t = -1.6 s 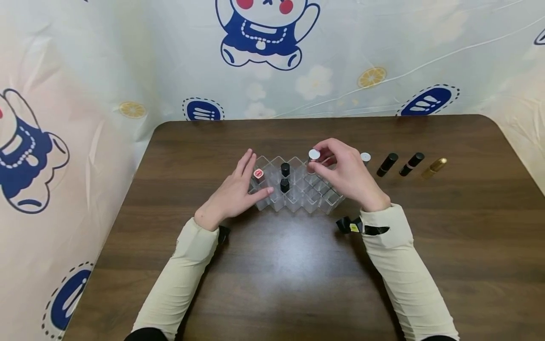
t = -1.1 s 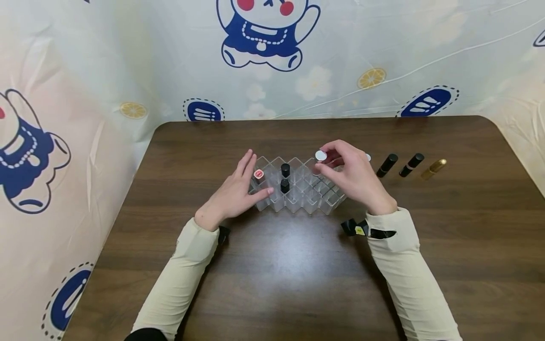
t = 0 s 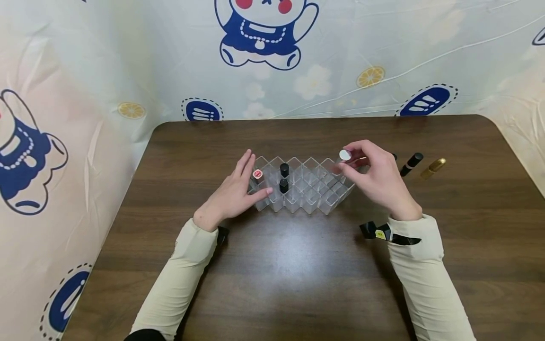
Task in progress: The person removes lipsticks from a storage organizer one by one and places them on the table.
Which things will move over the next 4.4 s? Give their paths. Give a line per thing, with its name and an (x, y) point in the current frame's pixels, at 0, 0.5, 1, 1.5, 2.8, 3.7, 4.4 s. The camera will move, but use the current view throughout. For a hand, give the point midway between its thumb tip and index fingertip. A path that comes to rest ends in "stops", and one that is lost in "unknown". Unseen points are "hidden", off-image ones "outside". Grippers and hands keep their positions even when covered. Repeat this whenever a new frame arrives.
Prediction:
silver and pink lipstick with white label: (341, 162) (353, 162) (360, 165) (364, 167) (373, 173) (367, 181) (365, 184)
right hand: (335, 159) (347, 160) (354, 163) (359, 164) (367, 171) (363, 178) (361, 182)

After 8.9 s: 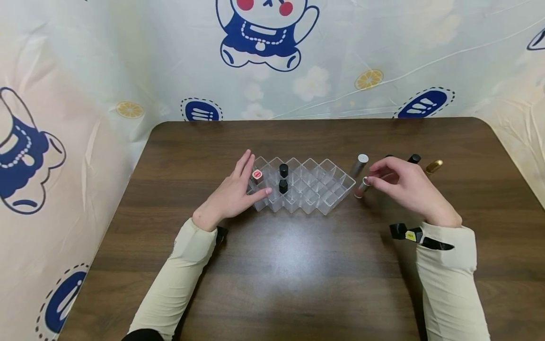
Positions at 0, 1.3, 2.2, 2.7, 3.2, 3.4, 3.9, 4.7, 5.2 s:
right hand: (362, 177) (303, 186) (276, 185) stops

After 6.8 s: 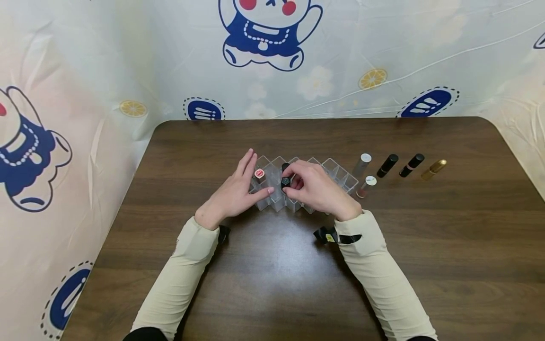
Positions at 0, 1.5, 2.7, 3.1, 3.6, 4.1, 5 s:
black lipstick: (285, 185) (285, 183) (288, 180) (289, 180) (294, 179) (302, 179) (329, 176)
right hand: (276, 185) (275, 182) (280, 178) (281, 177) (286, 176) (295, 176) (324, 173)

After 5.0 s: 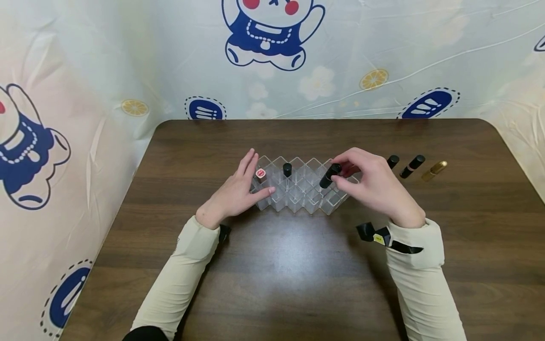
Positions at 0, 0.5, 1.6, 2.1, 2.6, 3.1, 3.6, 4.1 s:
black lipstick: (330, 175) (350, 170) (378, 169) (393, 170) (399, 171) (400, 174) (398, 180) (396, 183)
right hand: (326, 172) (348, 167) (377, 166) (391, 165) (397, 168) (397, 171) (396, 176) (394, 178)

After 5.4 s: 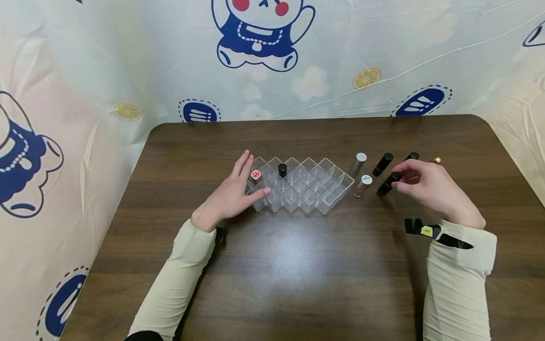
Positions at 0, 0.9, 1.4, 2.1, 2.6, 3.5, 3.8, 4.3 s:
right hand: (387, 179) (384, 181) (384, 181) (384, 181) (384, 181) (388, 169) (389, 166) (377, 165)

